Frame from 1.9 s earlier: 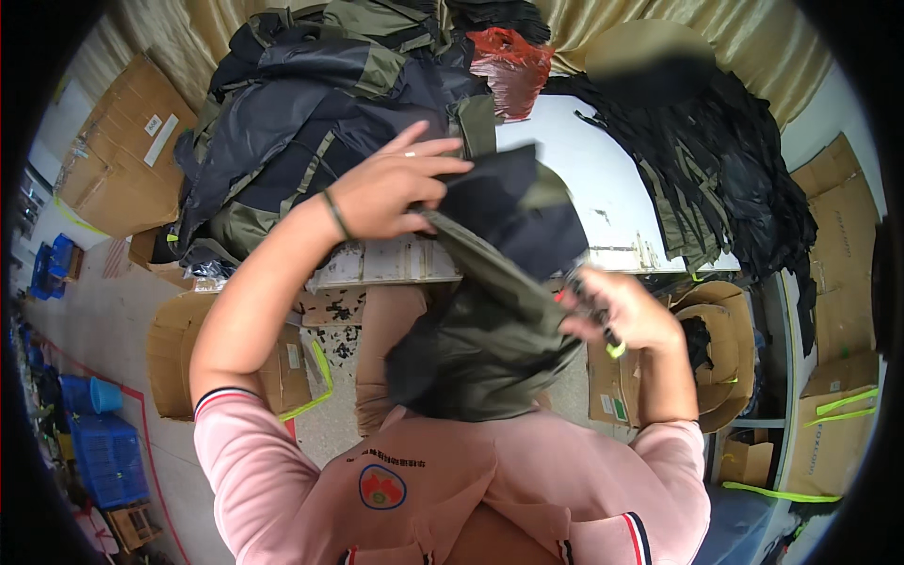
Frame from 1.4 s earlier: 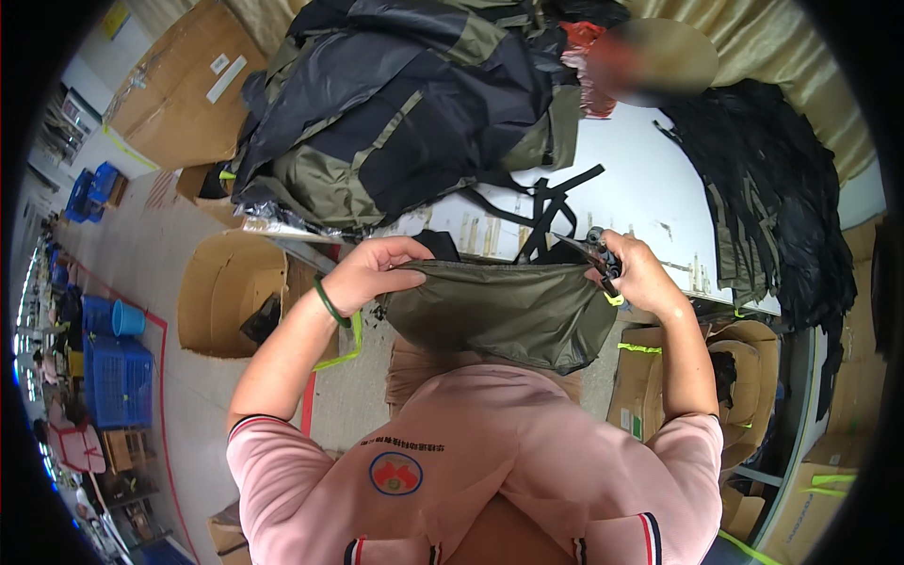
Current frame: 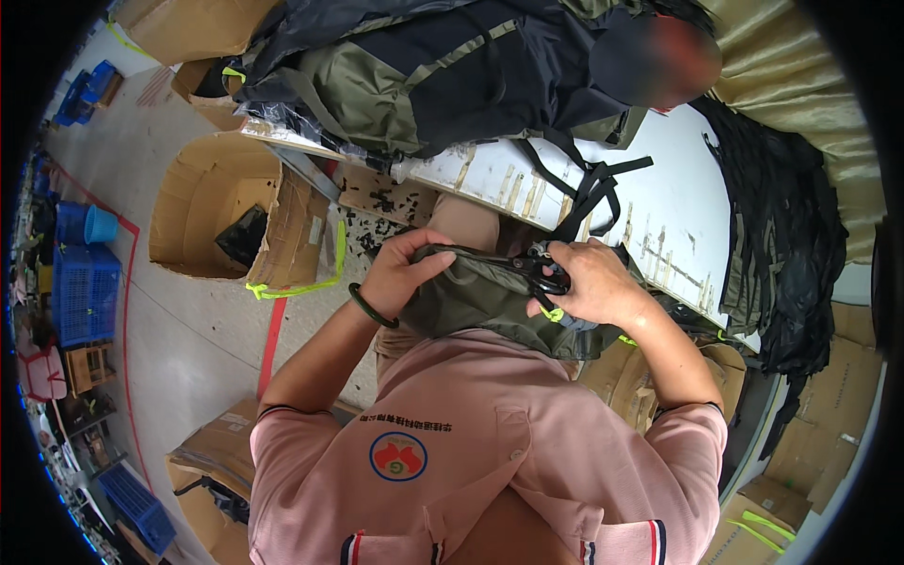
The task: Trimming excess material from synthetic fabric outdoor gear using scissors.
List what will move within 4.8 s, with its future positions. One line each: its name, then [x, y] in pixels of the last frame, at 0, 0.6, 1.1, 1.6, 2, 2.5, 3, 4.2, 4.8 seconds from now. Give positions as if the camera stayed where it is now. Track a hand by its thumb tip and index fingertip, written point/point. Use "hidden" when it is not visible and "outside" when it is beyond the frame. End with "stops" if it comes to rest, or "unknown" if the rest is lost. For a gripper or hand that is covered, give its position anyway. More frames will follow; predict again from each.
black scissors with neon-wrapped handle: [523, 267] [520, 268] [520, 268] [523, 269] [540, 276] [533, 282] [531, 280] [575, 232] outside
olive and black fabric backpack shell: [487, 299] [488, 303] [489, 303] [489, 304] [489, 305] [489, 306] [488, 307] [485, 286] [250, 221]
olive and black fabric backpack shell: [438, 54] [438, 54] [438, 54] [438, 54] [438, 54] [438, 54] [438, 54] [438, 54] [453, 12]
right hand: [534, 309]/[564, 270] [534, 311]/[561, 273] [537, 302]/[562, 267] [540, 303]/[565, 264] [549, 318]/[574, 281] [543, 318]/[566, 289] [538, 322]/[562, 289] [576, 251]/[590, 228] outside

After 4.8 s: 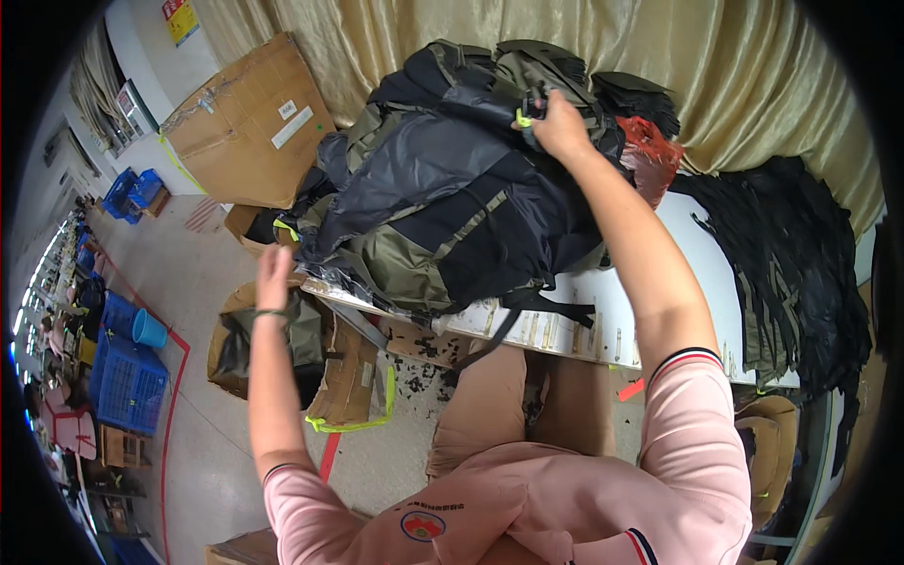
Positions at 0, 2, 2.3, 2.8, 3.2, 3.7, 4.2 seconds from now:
black scissors with neon-wrapped handle: [530, 110] [617, 384] [547, 394] [528, 394] [550, 395] [617, 458] [611, 453]
olive and black fabric backpack shell: [445, 191] [539, 424] [523, 426] [515, 430] [515, 433] [541, 415] [544, 408]
left hand: [279, 259]/[267, 257] [460, 405]/[463, 386] [469, 412]/[468, 393] [479, 413]/[476, 399] [478, 412]/[476, 398] [536, 463]/[544, 449] [566, 457]/[566, 457]
right hand: [517, 123]/[537, 110] [608, 405]/[621, 386] [556, 418]/[566, 388] [546, 416]/[551, 386] [555, 413]/[563, 394] [601, 476]/[607, 457] [592, 470]/[600, 451]

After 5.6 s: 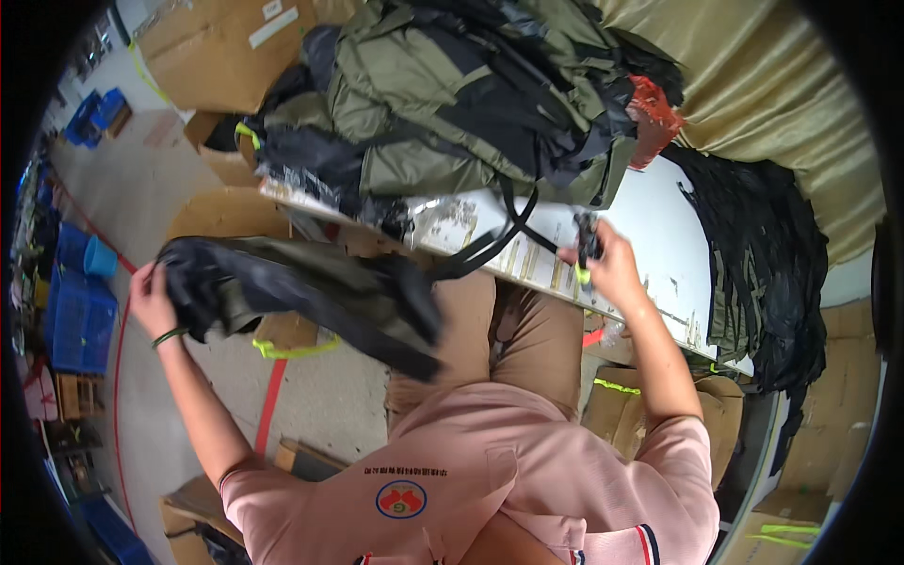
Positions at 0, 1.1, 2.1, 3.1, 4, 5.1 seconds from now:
black scissors with neon-wrapped handle: [585, 240] [759, 293] [630, 348] [590, 339] [678, 325] [525, 322]
olive and black fabric backpack shell: [297, 290] hidden [252, 285] stops
olive and black fabric backpack shell: [445, 113] [571, 156] [512, 358] [477, 349] [504, 359] [473, 352]
left hand: [159, 266]/[155, 262] [442, 92]/[429, 42] [452, 306]/[457, 297] [396, 269]/[398, 274] [402, 296]/[405, 290] [436, 319]/[439, 300]
right hand: [570, 254]/[589, 242] [731, 278]/[746, 281] [619, 354]/[626, 346] [584, 349]/[586, 332] [654, 340]/[661, 336] [521, 344]/[542, 315]

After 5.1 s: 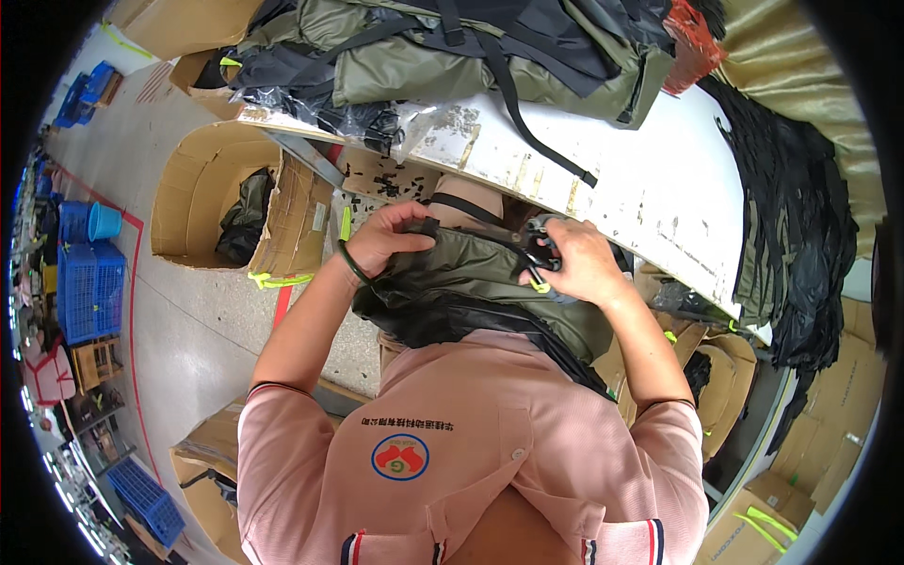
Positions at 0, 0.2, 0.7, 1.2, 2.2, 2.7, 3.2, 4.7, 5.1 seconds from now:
black scissors with neon-wrapped handle: [534, 251] [508, 244] [507, 246] [595, 319] [572, 310] [624, 304] [633, 297] [632, 343] [632, 345]
olive and black fabric backpack shell: [473, 282] [471, 280] [477, 283] [490, 249] [492, 265] [502, 266] [506, 257] [499, 261] [498, 263]
left hand: [429, 244]/[434, 223] [435, 250]/[439, 230] [441, 254]/[444, 237] [434, 174]/[434, 159] [397, 284]/[392, 250] [405, 290]/[395, 262] [394, 283]/[391, 276] [571, 331]/[576, 324] [569, 333]/[573, 328]
right hand: [528, 278]/[555, 244] [521, 273]/[539, 242] [517, 271]/[533, 241] [584, 335]/[591, 323] [565, 324]/[571, 308] [611, 313]/[616, 308] [622, 311]/[626, 302] [641, 363]/[660, 340] [632, 367]/[656, 347]

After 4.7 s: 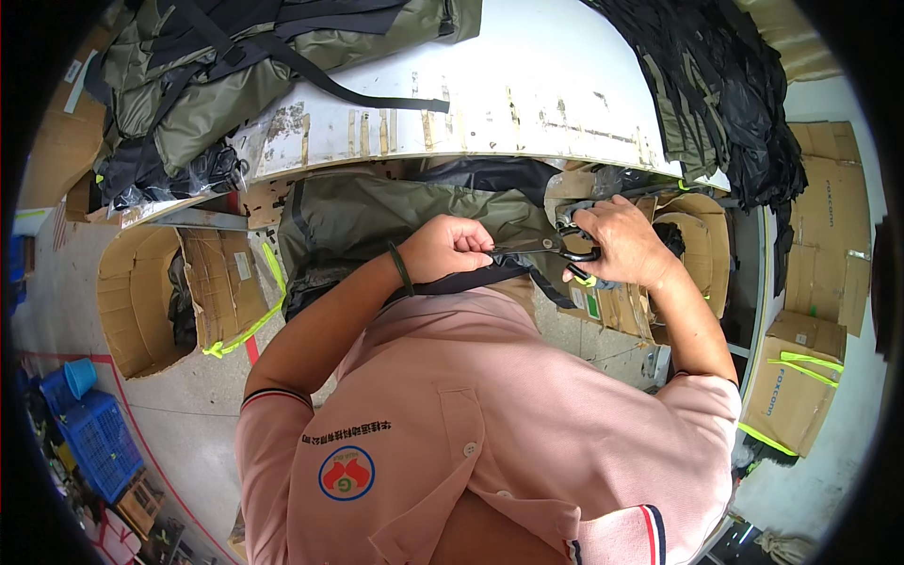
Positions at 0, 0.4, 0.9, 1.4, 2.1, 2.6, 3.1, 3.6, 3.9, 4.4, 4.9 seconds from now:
black scissors with neon-wrapped handle: [561, 249] [561, 251] [559, 245] [517, 63] outside [575, 115] [567, 267] [510, 187] [516, 181] [606, 113] [479, 181]
olive and black fabric backpack shell: [410, 226] [410, 228] [401, 227] [148, 290] [178, 305] stops
olive and black fabric backpack shell: hidden hidden hidden outside outside outside [372, 227] [396, 248] [399, 244] [423, 240] [390, 240]
left hand: [487, 265]/[489, 256] [486, 268]/[488, 261] [482, 266]/[483, 259] [63, 330]/[62, 330] [140, 70]/[123, 84] outside [319, 347]/[322, 333] [323, 214]/[308, 209] [328, 207]/[320, 202] [289, 196]/[294, 202] [289, 202]/[289, 188]
right hand: [580, 266]/[590, 233] [573, 274]/[589, 242] [562, 279]/[586, 248] [496, 95]/[516, 86] outside [544, 137]/[568, 126] [567, 286]/[562, 270] [514, 194]/[522, 179] [518, 186]/[526, 177] [591, 141]/[598, 131] [483, 196]/[487, 173]

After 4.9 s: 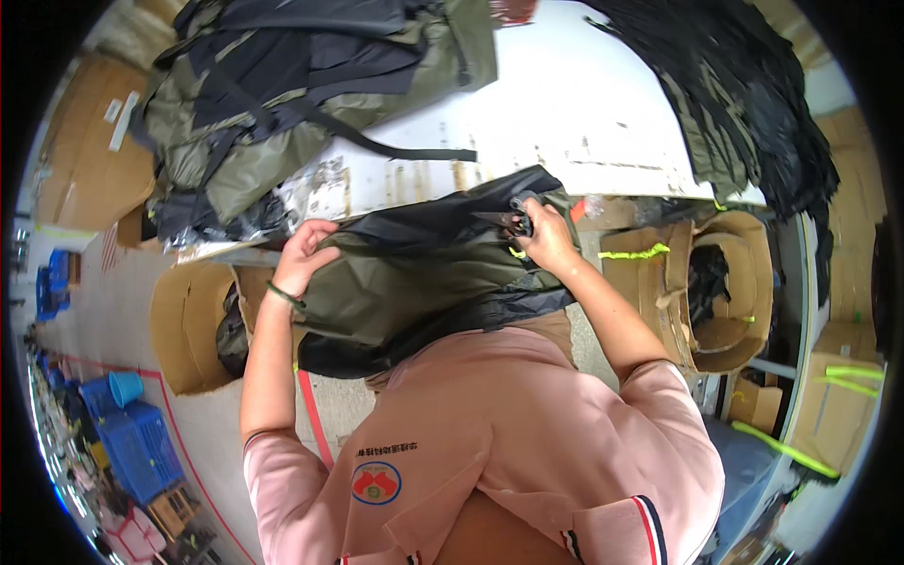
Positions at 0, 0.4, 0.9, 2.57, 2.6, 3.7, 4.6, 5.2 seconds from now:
black scissors with neon-wrapped handle: [514, 223] [582, 178] [564, 247] [589, 294] [589, 294] [561, 292] [576, 269] [555, 267]
left hand: [337, 247]/[337, 234] [353, 274]/[350, 255] [374, 233]/[377, 222] [534, 311]/[533, 301] [533, 311]/[532, 300] [529, 302]/[532, 281] [365, 317]/[367, 319] [323, 316]/[325, 316]
right hand: [519, 238]/[521, 216] [559, 216]/[571, 202] [564, 265]/[558, 249] [605, 316]/[619, 289] [606, 316]/[620, 290] [551, 319]/[554, 295] [570, 291]/[579, 280] [547, 292]/[556, 281]

